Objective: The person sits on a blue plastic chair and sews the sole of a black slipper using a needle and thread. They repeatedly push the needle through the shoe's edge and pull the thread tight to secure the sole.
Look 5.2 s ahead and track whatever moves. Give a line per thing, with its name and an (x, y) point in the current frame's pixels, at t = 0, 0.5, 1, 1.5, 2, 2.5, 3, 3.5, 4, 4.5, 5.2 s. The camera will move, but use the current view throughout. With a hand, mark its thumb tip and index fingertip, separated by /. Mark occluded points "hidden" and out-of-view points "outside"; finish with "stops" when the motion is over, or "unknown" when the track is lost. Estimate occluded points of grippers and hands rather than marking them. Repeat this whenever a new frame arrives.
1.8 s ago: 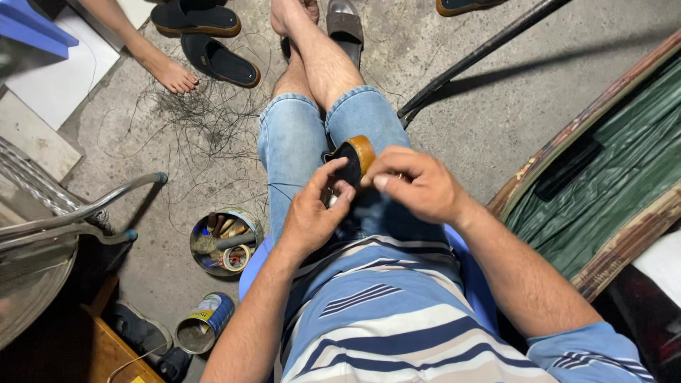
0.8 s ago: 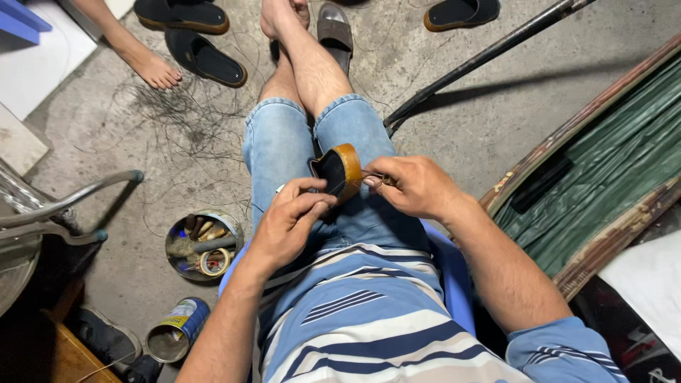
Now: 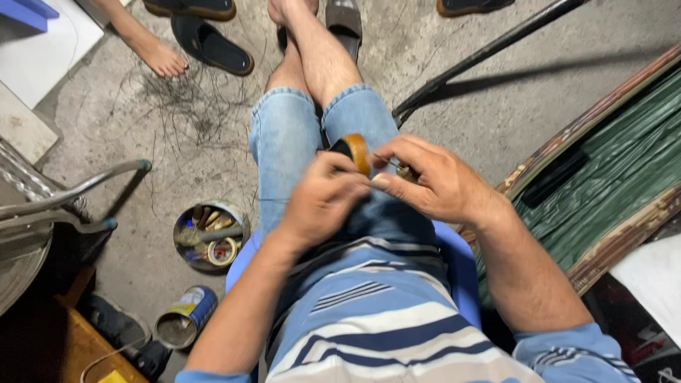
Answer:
black slipper with tan sole: (349, 156) (344, 165) (353, 151) (352, 144) (366, 147) (366, 156) (356, 156) (365, 159) (352, 159) (344, 158) (347, 168)
sewing awl with wooden handle: (402, 170) (393, 172) (394, 163) (394, 155) (396, 162) hidden hidden hidden (397, 164) stops
black sewing thread: (275, 200) (264, 175) (281, 182) (281, 177) (276, 170) (274, 175) (273, 178) (275, 176) (276, 174) (337, 184) (342, 186)
left hand: (366, 191)/(372, 183) (347, 188)/(345, 166) (374, 172)/(374, 164) (375, 167)/(378, 160) (364, 160)/(371, 148) (359, 172)/(365, 147) (359, 174)/(347, 159) (366, 166)/(376, 146) (350, 177)/(347, 140) (337, 186)/(328, 148) (320, 207)/(334, 201)
right hand: (375, 179)/(371, 164) (388, 177)/(367, 169) (400, 175)/(385, 169) (398, 163)/(385, 152) (388, 162)/(380, 153) (402, 178)/(382, 167) (380, 169)/(372, 163) (411, 190)/(389, 169) (376, 167)/(374, 162) (351, 184)/(342, 174) (386, 168)/(384, 151)

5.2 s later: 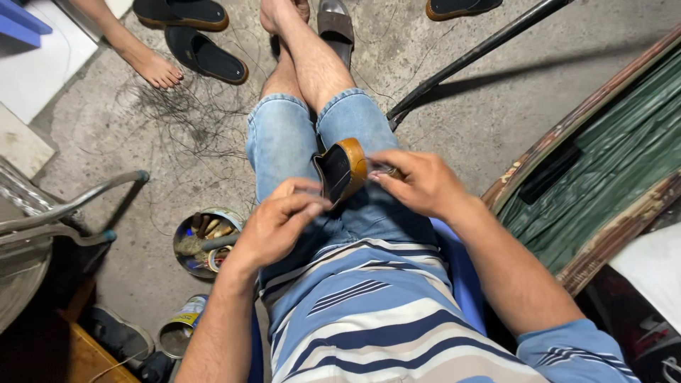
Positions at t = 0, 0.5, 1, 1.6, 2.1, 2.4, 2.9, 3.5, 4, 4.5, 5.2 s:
black slipper with tan sole: (342, 171) (348, 161) (344, 172) (341, 160) (344, 149) (345, 155) (360, 158) (354, 163) (342, 160) (337, 174) (333, 171)
sewing awl with wooden handle: (389, 170) (409, 157) (408, 155) (382, 164) (386, 163) (389, 163) (392, 162) (401, 157) (507, 118) (619, 77) (484, 110)
black sewing thread: (338, 189) (377, 165) (286, 169) (272, 181) (277, 177) (268, 177) (271, 178) (271, 175) (334, 183) (394, 151) (400, 136)
left hand: (317, 211)/(330, 204) (347, 182)/(357, 160) (196, 164)/(198, 160) (356, 177)/(349, 168) (375, 166)/(373, 161) (356, 175)/(358, 169) (352, 162)/(352, 146) (346, 163)/(356, 150) (335, 191)/(325, 156) (320, 191)/(327, 183) (293, 217)/(311, 226)
right hand: (381, 170)/(378, 153) (384, 168)/(378, 161) (396, 159)/(379, 149) (386, 164)/(366, 163) (395, 162)/(383, 155) (384, 163)/(376, 158) (387, 164)/(376, 157) (384, 166)/(376, 152) (349, 184)/(342, 179) (600, 38)/(598, 31) (466, 103)/(470, 92)

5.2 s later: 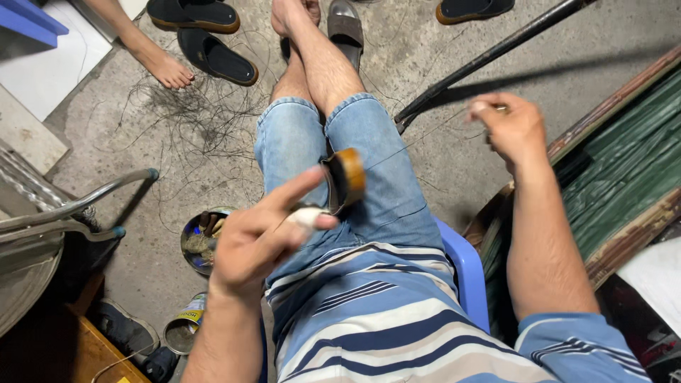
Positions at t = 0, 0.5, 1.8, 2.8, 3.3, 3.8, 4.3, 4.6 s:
black slipper with tan sole: (344, 180) (353, 170) (341, 174) (345, 164) (347, 164) (354, 161) (348, 170) (339, 163)
sewing awl with wooden handle: (494, 119) (405, 160) (402, 191) (394, 188) (391, 187) (436, 175) (404, 177) (404, 176)
black sewing thread: (410, 145) (376, 169) (291, 198) (283, 206) (274, 207) (401, 175) (279, 208) (341, 197)
left hand: (304, 224)/(322, 233) (351, 180)/(355, 164) (238, 202)/(242, 196) (374, 189)/(373, 186) (361, 196)/(367, 186) (368, 180)/(379, 163) (349, 209)/(345, 168) (332, 198)/(330, 168)
right hand: (475, 112)/(480, 101) (381, 170)/(379, 165) (399, 197)/(377, 183) (393, 189)/(382, 182) (384, 189)/(375, 181) (443, 199)/(410, 175) (385, 184)/(378, 186) (354, 196)/(348, 190)

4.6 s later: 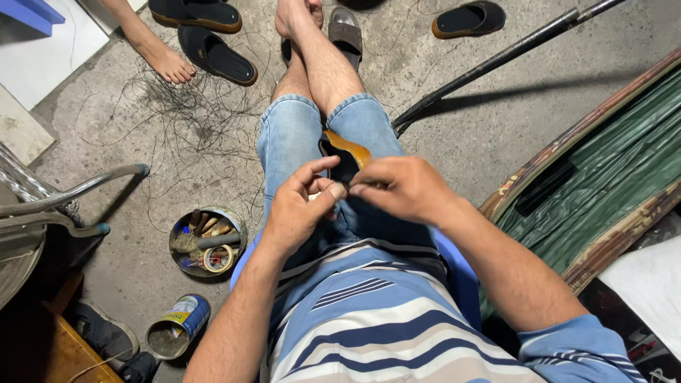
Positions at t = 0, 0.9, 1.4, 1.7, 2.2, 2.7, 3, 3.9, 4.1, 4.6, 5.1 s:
black slipper with tan sole: (345, 156) (348, 161) (350, 161) (346, 163) (345, 160) (350, 155) (352, 154) (358, 152) (357, 151) (350, 159) (349, 162)
sewing awl with wooden handle: (408, 169) (405, 169) (414, 175) (402, 153) (392, 177) hidden hidden (433, 162) (411, 164) (405, 167) (451, 121)
black sewing thread: (346, 189) (376, 171) (385, 182) (295, 170) (276, 182) (288, 188) (288, 186) (404, 162) (289, 175) (283, 182) (382, 157)
left hand: (336, 190)/(336, 161) (334, 224)/(351, 228) (360, 191)/(361, 165) (235, 164)/(243, 158) (364, 195)/(356, 178) (380, 184)/(378, 178) (378, 181)/(380, 176) (375, 170)/(388, 155) (365, 174)/(380, 157) (357, 199)/(352, 156) (332, 177)/(338, 168)
right hand: (359, 188)/(353, 182) (385, 172)/(381, 170) (395, 182)/(394, 181) (403, 164)/(388, 154) (393, 177)/(374, 176) (399, 178)/(388, 174) (396, 175)/(388, 170) (456, 175)/(420, 154) (399, 179)/(390, 161) (375, 179)/(376, 179) (446, 99)/(450, 103)

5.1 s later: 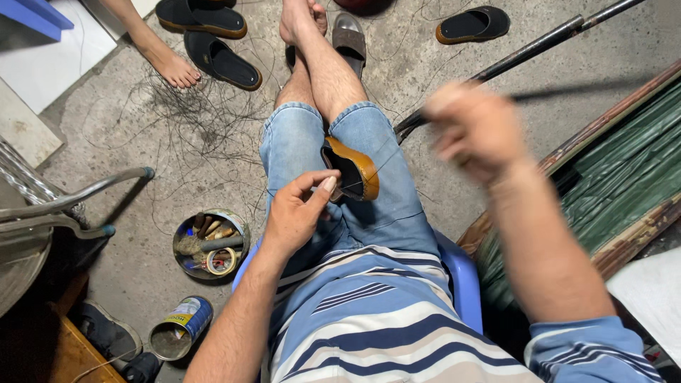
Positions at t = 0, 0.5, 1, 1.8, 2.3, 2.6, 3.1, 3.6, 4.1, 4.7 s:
black slipper with tan sole: (350, 169) (350, 166) (350, 166) (344, 152) (343, 165) (347, 167) (350, 167) (355, 168) (351, 160) (350, 164)
sewing awl with wooden handle: (452, 130) (407, 173) (408, 171) (401, 172) (391, 178) (391, 177) hidden hidden hidden (407, 169)
black sewing thread: (383, 165) (284, 181) (349, 190) (371, 181) (337, 187) (281, 202) (290, 204) (273, 198) (283, 197) (280, 198)
left hand: (332, 184)/(339, 175) (342, 211)/(352, 208) (331, 228)/(347, 227) (370, 198)/(369, 181) (306, 185)/(299, 167) (365, 193)/(359, 188) (379, 188)/(379, 184) (355, 205)/(356, 203) (370, 185)/(382, 167) (362, 189)/(365, 158)
right hand: (447, 107)/(451, 111) (396, 168)/(393, 153) (384, 177)/(381, 176) (380, 181)/(380, 177) (386, 180)/(371, 177) (393, 179)/(373, 178) (402, 181)/(392, 180) (399, 183)/(389, 176) (405, 196)/(388, 188) (386, 177)/(385, 175)

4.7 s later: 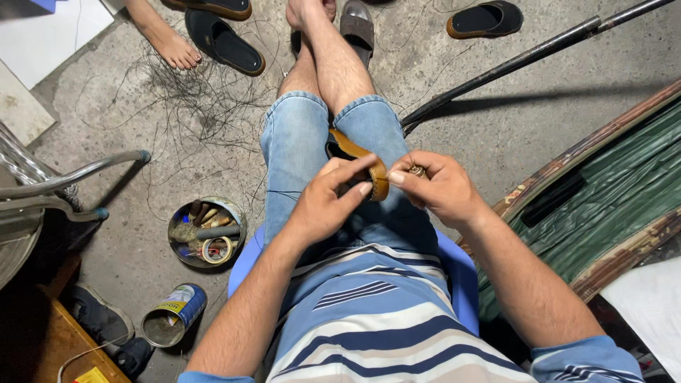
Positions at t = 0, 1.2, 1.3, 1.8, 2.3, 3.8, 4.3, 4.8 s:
black slipper with tan sole: (356, 162) (355, 168) (355, 168) (355, 168) (358, 172) (385, 67) (349, 140) (346, 145)
sewing awl with wooden handle: (415, 170) (633, 98) (478, 130) (418, 171) (423, 175) (415, 150) (390, 170) (383, 173)
black sewing thread: (282, 194) (389, 179) (388, 177) (361, 210) (390, 184) (310, 194) (295, 215) (276, 223)
left hand: (367, 188)/(372, 157) (342, 201)/(353, 192) (343, 203)/(355, 192) (271, 299)/(295, 305) (355, 191)/(364, 174) (360, 211)/(370, 217) (215, 216)/(208, 190) (373, 224)/(367, 209)
right hand: (393, 177)/(392, 175) (639, 43)/(628, 23) (474, 133)/(470, 99) (394, 176)/(390, 177) (396, 179)/(391, 176) (376, 155)/(383, 129) (362, 182)/(374, 164) (357, 196)/(369, 159)

